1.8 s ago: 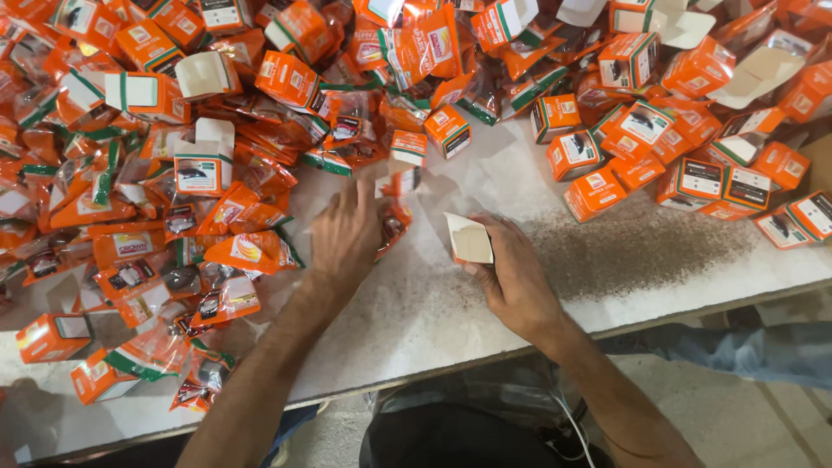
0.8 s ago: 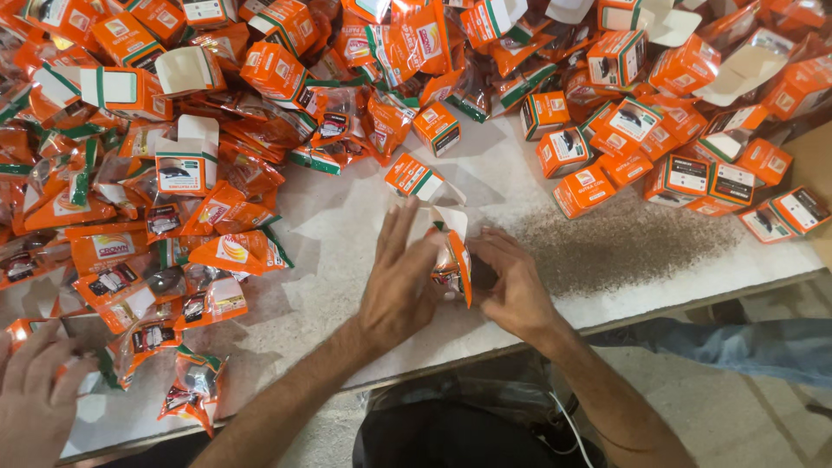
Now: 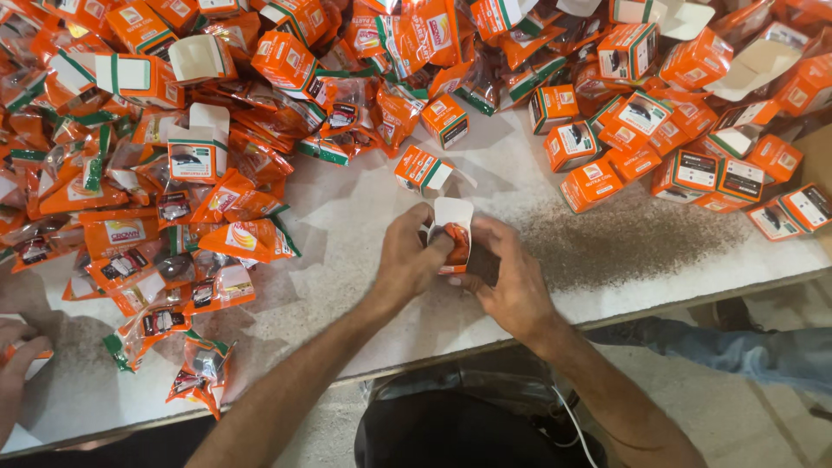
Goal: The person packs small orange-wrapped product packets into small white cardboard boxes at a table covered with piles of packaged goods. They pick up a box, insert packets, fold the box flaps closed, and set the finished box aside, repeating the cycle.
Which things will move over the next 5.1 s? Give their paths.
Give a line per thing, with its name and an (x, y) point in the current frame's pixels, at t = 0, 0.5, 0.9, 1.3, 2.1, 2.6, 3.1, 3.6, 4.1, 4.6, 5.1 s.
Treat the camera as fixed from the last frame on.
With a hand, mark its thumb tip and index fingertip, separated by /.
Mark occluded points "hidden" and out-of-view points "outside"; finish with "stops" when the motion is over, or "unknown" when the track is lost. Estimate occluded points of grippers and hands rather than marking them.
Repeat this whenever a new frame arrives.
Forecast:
small orange cardboard box: (451, 238) (448, 249) (455, 260) (462, 261) (588, 92) stops
small orange cardboard box: (424, 170) (424, 170) (424, 170) (424, 170) (427, 170) (456, 237) (460, 250) (451, 232) (447, 244) (454, 245) (454, 257)
orange product packet: (343, 107) (343, 107) (343, 107) (343, 107) (343, 107) (344, 100) (458, 248) (460, 242) (453, 248) (454, 242) hidden
left hand: (445, 236)/(442, 231) (442, 246)/(438, 246) (453, 295)/(459, 254) (440, 285)/(456, 267) (428, 192)/(449, 153) (387, 108)/(345, 76) (440, 272)/(452, 263) (454, 234)/(452, 224) (446, 228)/(442, 228) (438, 236)/(440, 236) (452, 289)/(454, 253)
right hand: (449, 278)/(468, 229) (470, 279)/(457, 247) (464, 281)/(481, 240) (460, 281)/(476, 236) (480, 232)/(553, 163) (449, 263)/(461, 213) (462, 271)/(466, 229) (454, 273)/(464, 223) (449, 275)/(464, 224) (458, 273)/(459, 243) (461, 274)/(483, 229)

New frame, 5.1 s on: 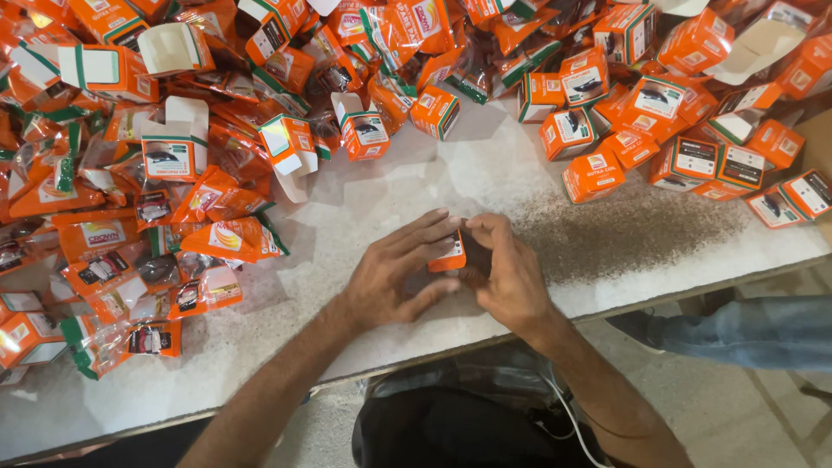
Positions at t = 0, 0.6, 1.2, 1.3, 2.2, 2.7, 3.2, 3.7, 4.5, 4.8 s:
small orange cardboard box: (447, 252) (457, 256) (535, 130) stops
small orange cardboard box: (289, 147) (289, 147) (415, 246) (427, 235) (431, 234) (425, 249) (424, 249) (416, 250) (426, 254) (425, 266)
orange product packet: hidden hidden (309, 134) (313, 132) (431, 264) (431, 249) (432, 256) (414, 249) hidden hidden
left hand: (446, 285)/(448, 249) (427, 287)/(447, 274) (373, 227)/(395, 204) (341, 156)/(340, 132) (421, 284)/(422, 258) (420, 248)/(403, 224) (422, 258)/(424, 237) (416, 248)/(416, 242) (426, 282)/(415, 264) (415, 293)/(422, 267)
right hand: (455, 269)/(477, 223) (458, 272)/(450, 230) (416, 261)/(423, 195) (428, 259)/(433, 204) (457, 276)/(446, 233) (438, 279)/(440, 229) (444, 274)/(430, 238) (449, 273)/(430, 237) (430, 277)/(450, 234) (443, 291)/(422, 246)

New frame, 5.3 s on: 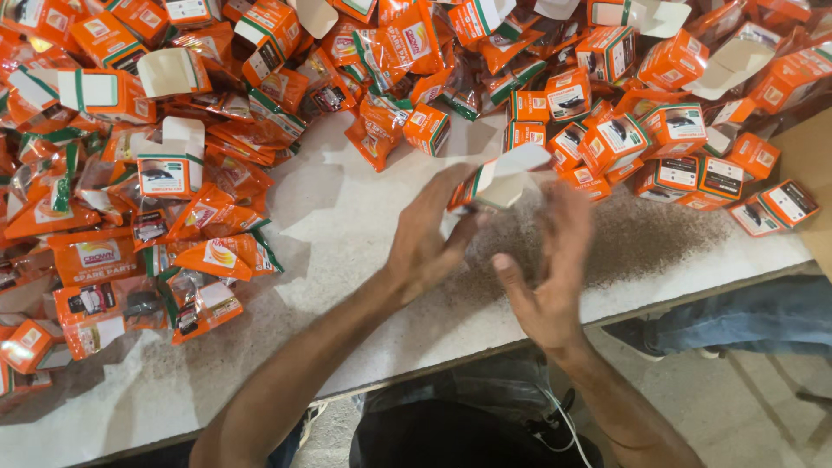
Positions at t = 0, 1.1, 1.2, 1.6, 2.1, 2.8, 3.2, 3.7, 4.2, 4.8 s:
small orange cardboard box: (491, 185) (435, 256) (433, 250) (430, 250) (430, 248) (434, 261) (439, 261) (519, 90) (549, 35) (549, 35)
small orange cardboard box: (172, 73) (172, 73) (172, 73) (172, 73) (172, 73) (172, 73) (172, 73) (167, 73) (433, 241) (429, 252)
orange product packet: (377, 131) (433, 260) (426, 250) (430, 251) (429, 248) hidden hidden hidden hidden hidden
orange product packet: (226, 256) (226, 256) (226, 256) (226, 256) (226, 256) (226, 256) (226, 256) (226, 256) (226, 256) (387, 267)
left hand: (475, 232)/(476, 178) (421, 274)/(436, 242) (431, 278)/(437, 248) (438, 248)/(435, 235) (435, 258)/(421, 251) (440, 293)/(443, 251) (421, 288)/(437, 271) (224, 123)/(195, 79) (392, 284)/(376, 250) (389, 281)/(390, 268)
right hand: (499, 250)/(569, 186) (452, 279)/(449, 233) (444, 281)/(447, 235) (435, 280)/(447, 232) (451, 279)/(442, 243) (459, 280)/(461, 245) (451, 279)/(459, 239) (459, 192)/(532, 113) (434, 272)/(439, 201) (435, 283)/(434, 237)

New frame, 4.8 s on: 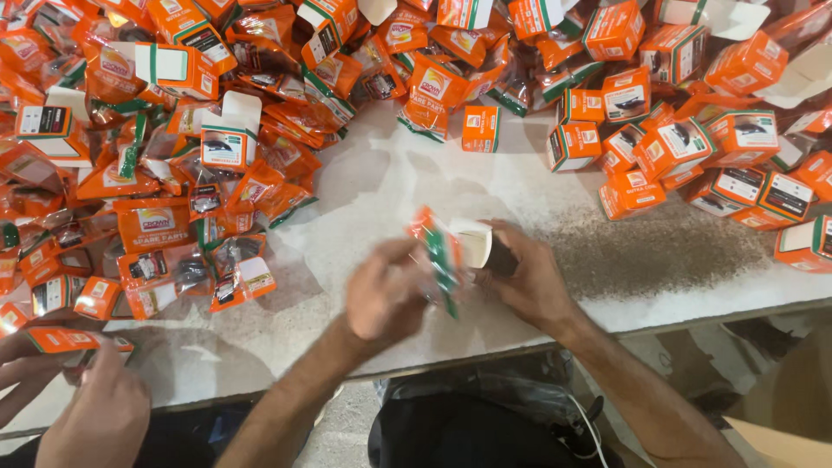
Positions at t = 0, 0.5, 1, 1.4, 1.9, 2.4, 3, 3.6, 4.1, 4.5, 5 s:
small orange cardboard box: (471, 247) (465, 233) (459, 239) (458, 243) (467, 249) (466, 252) (474, 251) (468, 251) (483, 242) (630, 131) (681, 140)
orange product packet: (438, 257) (460, 239) (459, 243) (457, 246) hidden hidden hidden hidden hidden hidden hidden
bunch of closed orange boxes: (709, 165) (709, 165) (709, 165) (709, 165) (709, 165) (709, 165) (709, 165) (709, 165) (709, 165) (709, 165) (728, 158)
left hand: (429, 272)/(434, 259) (459, 258)/(464, 243) (457, 231)/(438, 228) (441, 241)/(451, 235) (450, 265)/(476, 237) (458, 271)/(462, 257) (467, 271)/(465, 255) (450, 283)/(464, 274) (445, 284)/(444, 245) (506, 273)/(504, 198) (670, 243)/(646, 112)
right hand: (471, 279)/(475, 232) (475, 277)/(473, 231) (464, 273)/(475, 218) (479, 273)/(470, 237) (479, 272)/(483, 240) (475, 271)/(493, 220) (484, 271)/(483, 214) (485, 275)/(475, 212) (512, 262)/(483, 210) (595, 178)/(697, 104) (684, 235)/outside

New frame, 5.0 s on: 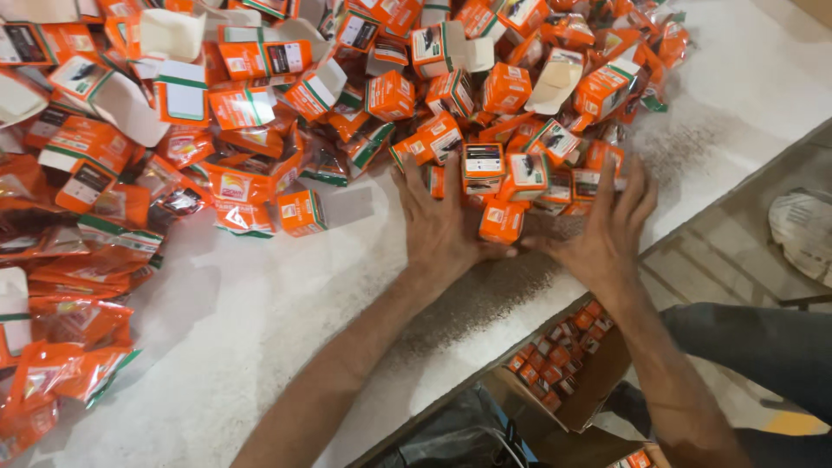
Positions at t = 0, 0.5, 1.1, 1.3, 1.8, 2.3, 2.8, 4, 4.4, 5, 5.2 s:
small orange cardboard box: (482, 169) (555, 123) (551, 131) stops
small orange cardboard box: (300, 212) (300, 212) (291, 190) (457, 194) (422, 213) (340, 276) (310, 272) (305, 292) (309, 286) (324, 292) (319, 294)
orange product packet: (239, 199) (239, 199) (239, 199) (239, 199) (239, 199) (232, 228) (301, 295) (295, 293) (301, 290) hidden hidden
bunch of closed orange boxes: (520, 175) (565, 130) (456, 194) stops
left hand: (514, 254)/(446, 153) (582, 200)/(510, 115) (329, 221)/(308, 177) (397, 208)/(399, 153) (411, 252)/(400, 184) (249, 240)/(228, 207) (319, 312)/(289, 274) (301, 299)/(291, 296) (287, 283)/(277, 258) (317, 328)/(317, 310) (318, 339)/(318, 299)
right hand: (524, 242)/(615, 159) (586, 169)/(666, 84) (538, 216)/(588, 162) (453, 243)/(485, 183) (413, 249)/(416, 200) (353, 305)/(347, 258) (356, 299)/(323, 261) (351, 313)/(300, 280) (332, 308)/(321, 286) (333, 312)/(313, 266) (332, 315)/(292, 268)

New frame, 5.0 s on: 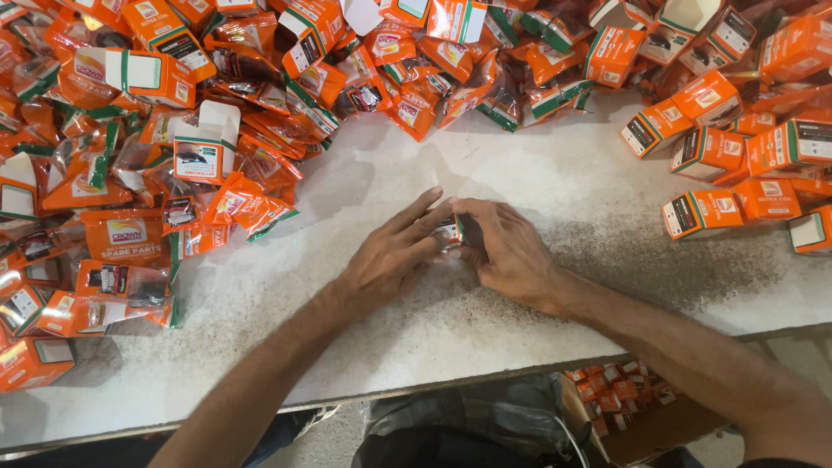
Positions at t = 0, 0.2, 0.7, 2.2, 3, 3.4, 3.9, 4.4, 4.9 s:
small orange cardboard box: (451, 230) (448, 231) (616, 110) stops
small orange cardboard box: hidden hidden outside (451, 232) (437, 224) (437, 228) (441, 233) (489, 200) (618, 146)
small orange cardboard box: hidden hidden hidden (435, 154) (435, 154) (435, 154) (435, 154) (435, 154) (476, 202)
left hand: (436, 260)/(445, 243) (436, 270)/(454, 234) (432, 7)/outside (438, 252)/(438, 226) (437, 213)/(429, 209) (423, 221)/(426, 220) (437, 255)/(438, 231) (434, 228)/(437, 194) (432, 229)/(417, 176)
right hand: (456, 252)/(459, 201) (455, 254)/(442, 196) (478, 212)/(485, 164) (452, 257)/(450, 208) (446, 261)/(456, 207) (456, 260)/(443, 225) (454, 256)/(461, 217) (492, 223)/(496, 195) (472, 228)/(506, 162)

